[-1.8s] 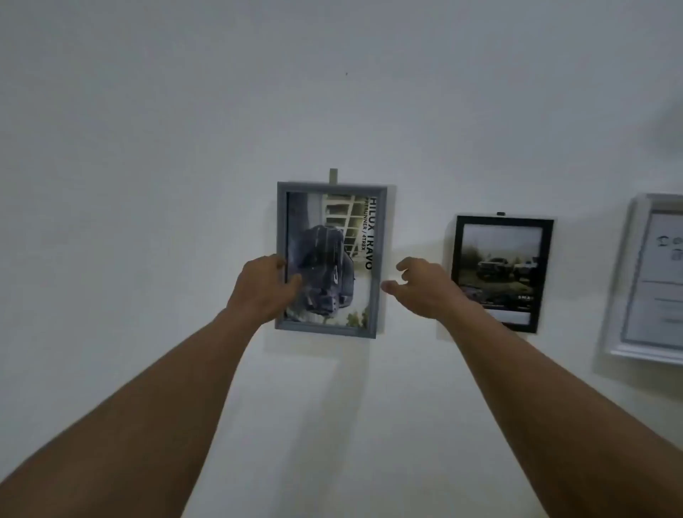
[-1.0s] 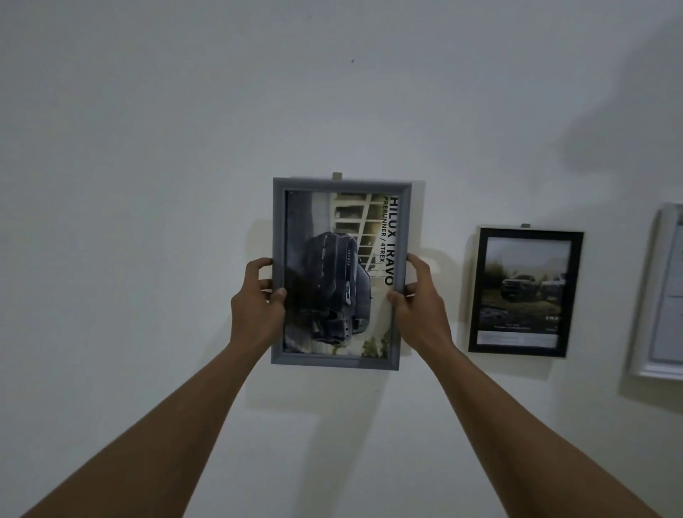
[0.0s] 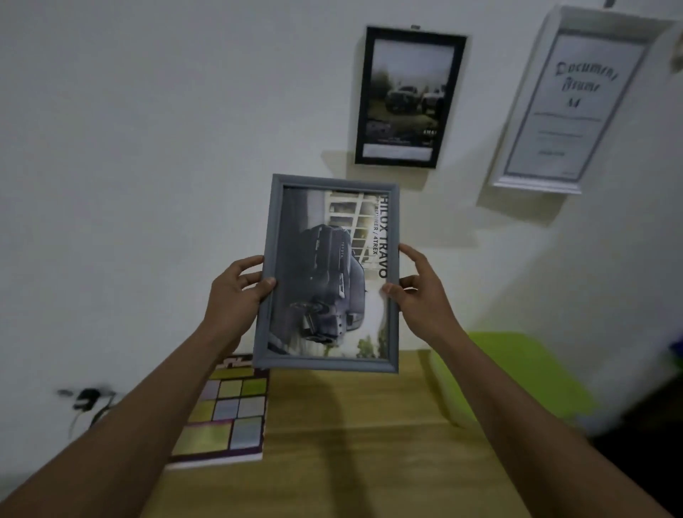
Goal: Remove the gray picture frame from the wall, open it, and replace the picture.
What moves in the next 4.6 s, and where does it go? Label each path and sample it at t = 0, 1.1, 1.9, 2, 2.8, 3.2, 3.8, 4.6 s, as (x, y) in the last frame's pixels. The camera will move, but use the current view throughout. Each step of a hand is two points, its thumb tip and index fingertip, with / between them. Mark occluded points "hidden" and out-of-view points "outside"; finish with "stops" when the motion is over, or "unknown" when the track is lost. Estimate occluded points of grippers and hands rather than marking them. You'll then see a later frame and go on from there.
gray picture frame: (332, 271) (364, 393) (371, 439) (371, 438) (366, 437) (366, 430) stops
stained brown backing board: hidden (369, 397) (371, 441) (371, 441) (366, 439) stops
Hilux truck picture: (332, 271) hidden (398, 369) (397, 371) (391, 382) (388, 377) stops
left hand: (272, 281)/(265, 259) (355, 413)/(353, 370) (338, 458)/(327, 439) (340, 455)/(328, 434) (336, 451)/(327, 434) outside/(316, 451) (356, 514)/(317, 448) (354, 508)/(315, 446)
right hand: (388, 284)/(395, 245) (353, 359)/(374, 334) (409, 415)/(407, 388) (409, 418)/(406, 390) (399, 438)/(402, 407) (386, 417)/(397, 388) (381, 418)/(387, 402) (380, 415)/(388, 393)

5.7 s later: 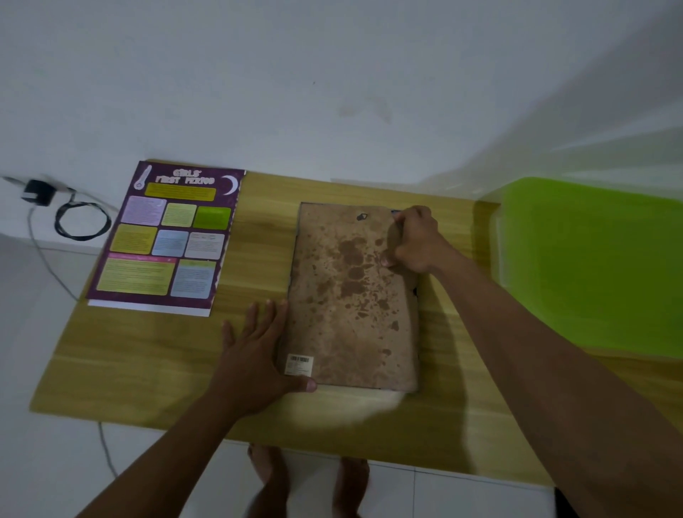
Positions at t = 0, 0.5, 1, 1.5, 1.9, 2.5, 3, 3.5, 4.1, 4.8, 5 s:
stained brown backing board: (353, 294) (352, 292) (356, 293) (357, 285) (352, 269) (369, 274) (496, 277) (564, 275) (585, 280) (591, 275) (591, 275)
left hand: (318, 384)/(280, 296) (318, 382)/(277, 295) (318, 385)/(278, 295) (309, 335)/(284, 289) (300, 310)/(285, 278) (302, 328)/(288, 238) (446, 306)/(446, 209) (551, 301)/(529, 227) (547, 279)/(515, 226) (322, 316)/(309, 293) (305, 328)/(297, 309)
right hand: (378, 261)/(397, 220) (379, 257)/(389, 214) (392, 268)/(394, 217) (400, 261)/(409, 227) (400, 247)/(417, 215) (419, 263)/(447, 220) (592, 287)/(626, 241) (639, 281)/(659, 256) (669, 271)/(682, 250) (401, 312)/(418, 298) (387, 322)/(409, 311)

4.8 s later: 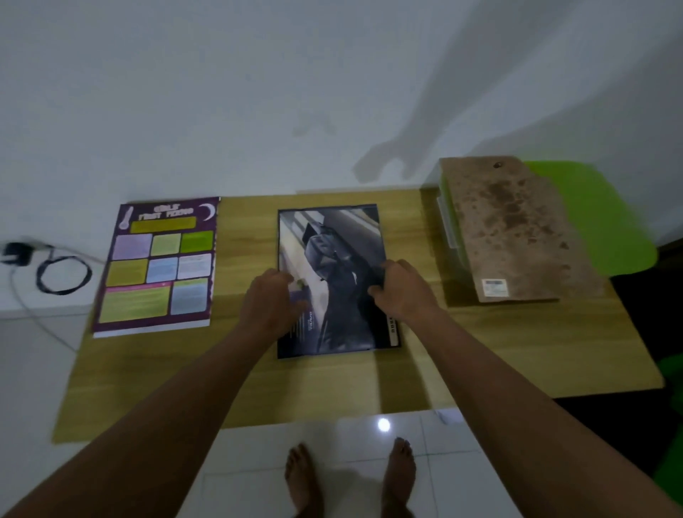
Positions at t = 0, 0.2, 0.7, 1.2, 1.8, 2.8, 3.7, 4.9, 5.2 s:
Hilux truck picture: (333, 277) (333, 277) (333, 277) (333, 277) (333, 277) (327, 274) (330, 271) (358, 224) (366, 291)
left hand: (306, 303)/(292, 287) (293, 318)/(284, 303) (286, 315)/(282, 302) (296, 310)/(280, 295) (298, 308)/(273, 282) (302, 307)/(274, 280) (299, 302)/(277, 281) (343, 286)/(349, 244) (324, 297)/(299, 261)
right hand: (370, 286)/(382, 274) (362, 300)/(378, 288) (356, 294)/(375, 280) (352, 292)/(364, 280) (355, 293)/(375, 279) (346, 291)/(365, 259) (362, 261)/(371, 236) (370, 209)/(360, 198) (450, 271)/(440, 237)

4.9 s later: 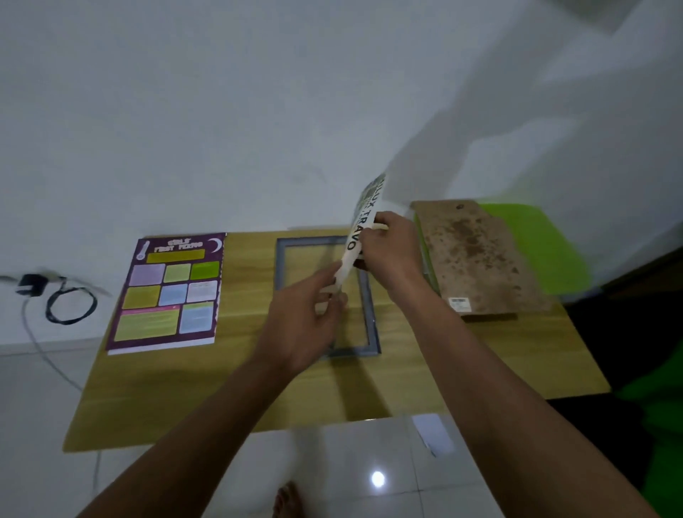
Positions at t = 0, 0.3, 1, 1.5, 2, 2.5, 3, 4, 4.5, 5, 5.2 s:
Hilux truck picture: (353, 246) (359, 302) (412, 399) (442, 384) (441, 384) (459, 376) stops
left hand: (343, 290)/(348, 257) (327, 303)/(306, 276) (387, 405)/(373, 368) (417, 385)/(408, 362) (433, 388)/(415, 357) (398, 373)/(379, 355) (220, 334)/(205, 328) (140, 314)/(130, 297) (128, 301)/(121, 287) (115, 294)/(120, 283) (115, 281)/(118, 279)
right hand: (363, 233)/(355, 224) (426, 281)/(417, 256) (466, 385)/(462, 357) (493, 374)/(492, 356) (477, 378)/(479, 354) (447, 358)/(445, 338) (265, 312)/(272, 294) (191, 300)/(211, 286) (192, 299)/(207, 283) (192, 299)/(206, 284) (193, 287)/(204, 286)

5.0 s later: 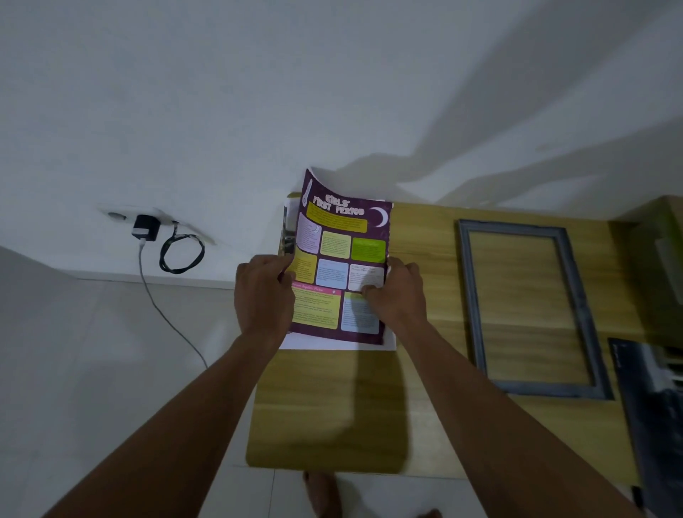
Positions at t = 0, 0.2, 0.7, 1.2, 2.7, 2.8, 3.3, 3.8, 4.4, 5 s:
stained brown backing board: (677, 230) (677, 230) (677, 230) (677, 230) (677, 230) (677, 230) (677, 230) (677, 230) (677, 230) outside
purple poster with colorful boxes: (336, 264) (341, 265) (366, 242) (494, 248) (529, 303) (530, 303) (525, 301) (529, 300) (603, 244) (603, 244)
left hand: (289, 272)/(292, 257) (296, 258)/(297, 254) (332, 251)/(334, 241) (461, 221)/(442, 190) (521, 313)/(506, 268) (524, 309)/(508, 266) (521, 314)/(500, 266) (539, 302)/(507, 264) outside outside
right hand: (367, 287)/(379, 267) (373, 272)/(380, 272) (378, 207)/(393, 206) (574, 215)/(567, 192) (559, 308)/(564, 275) (558, 307)/(564, 274) (559, 301)/(565, 270) (577, 295)/(583, 262) outside outside

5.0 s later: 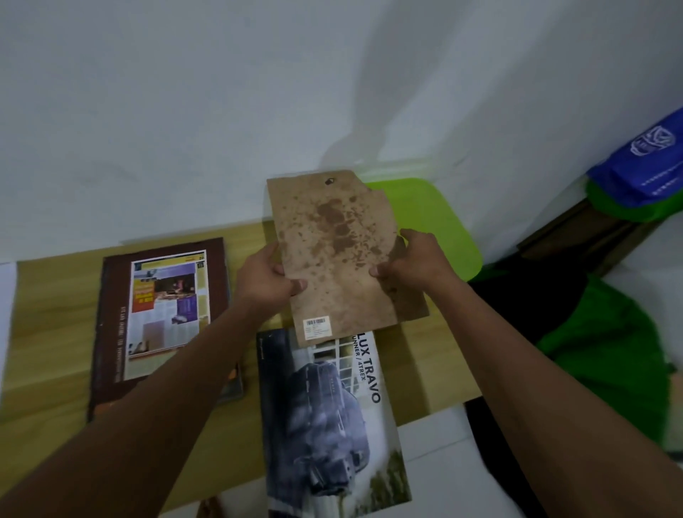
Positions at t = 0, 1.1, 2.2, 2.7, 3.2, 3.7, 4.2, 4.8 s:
stained brown backing board: (343, 255) (158, 319) (165, 335) (163, 336) (164, 333) (166, 332) (168, 335) (156, 328)
left hand: (307, 283)/(286, 241) (105, 348)/(95, 315) (120, 352)/(105, 321) (136, 345)/(118, 304) (109, 340)/(107, 297) (90, 397)/(89, 307) (92, 395)/(89, 306) (127, 377)/(103, 307)
right hand: (361, 274)/(391, 245) (179, 345)/(221, 283) (187, 364)/(218, 297) (175, 355)/(206, 285) (173, 321)/(207, 253) (170, 329)/(199, 261) (188, 318)/(173, 261) (167, 375)/(183, 298)

